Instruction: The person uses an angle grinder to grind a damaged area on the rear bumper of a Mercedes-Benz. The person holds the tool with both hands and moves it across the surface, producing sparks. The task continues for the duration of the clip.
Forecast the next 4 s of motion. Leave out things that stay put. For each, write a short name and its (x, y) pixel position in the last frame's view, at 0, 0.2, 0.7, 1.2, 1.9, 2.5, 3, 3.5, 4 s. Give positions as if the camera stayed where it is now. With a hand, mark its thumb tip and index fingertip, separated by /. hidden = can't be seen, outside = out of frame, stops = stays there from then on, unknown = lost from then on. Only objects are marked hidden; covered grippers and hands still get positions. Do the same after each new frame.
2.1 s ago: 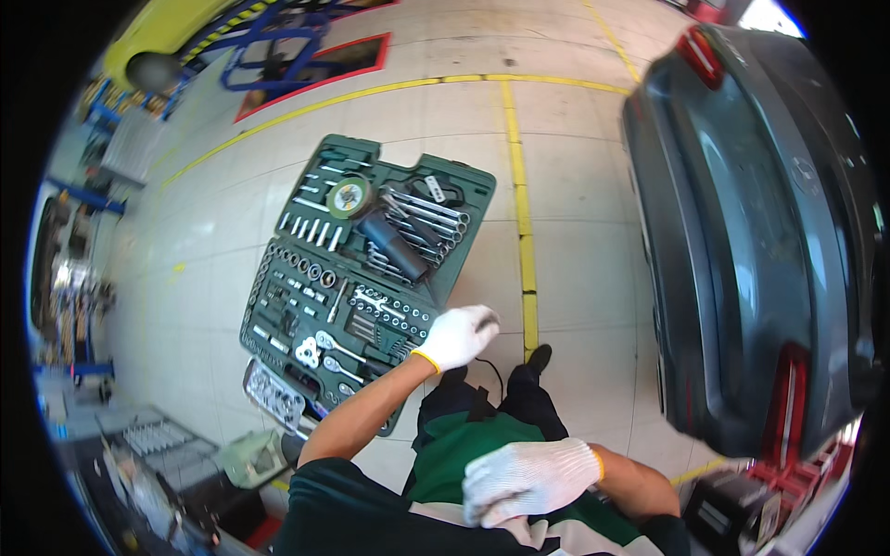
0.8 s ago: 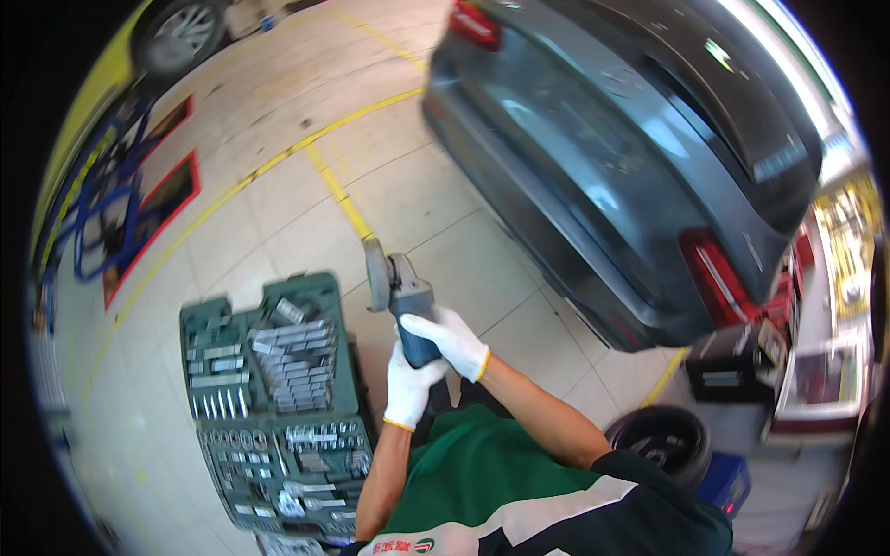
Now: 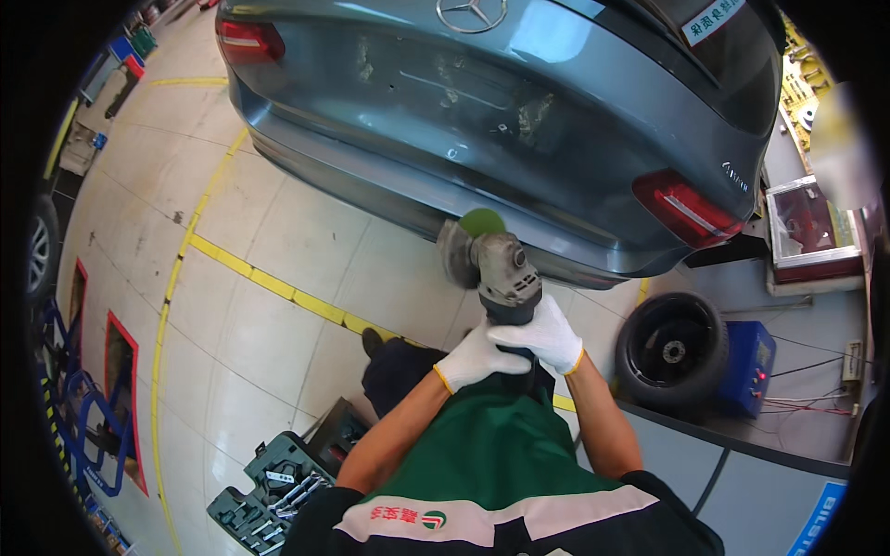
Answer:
angle grinder with green disc: (506, 285) (504, 253) (480, 236) (473, 220) (469, 195) (471, 183) stops
left hand: (527, 364)/(529, 332) (523, 315)/(509, 292) (514, 296)/(485, 274) (495, 303)/(470, 273) (479, 278)/(457, 255) (481, 266)/(458, 243) stops
right hand: (492, 334)/(490, 304) (480, 285)/(506, 256) (469, 272)/(475, 247) (451, 251)/(456, 244) (445, 211)/(445, 216) (447, 197)/(448, 205) (450, 199)/(451, 207) stops

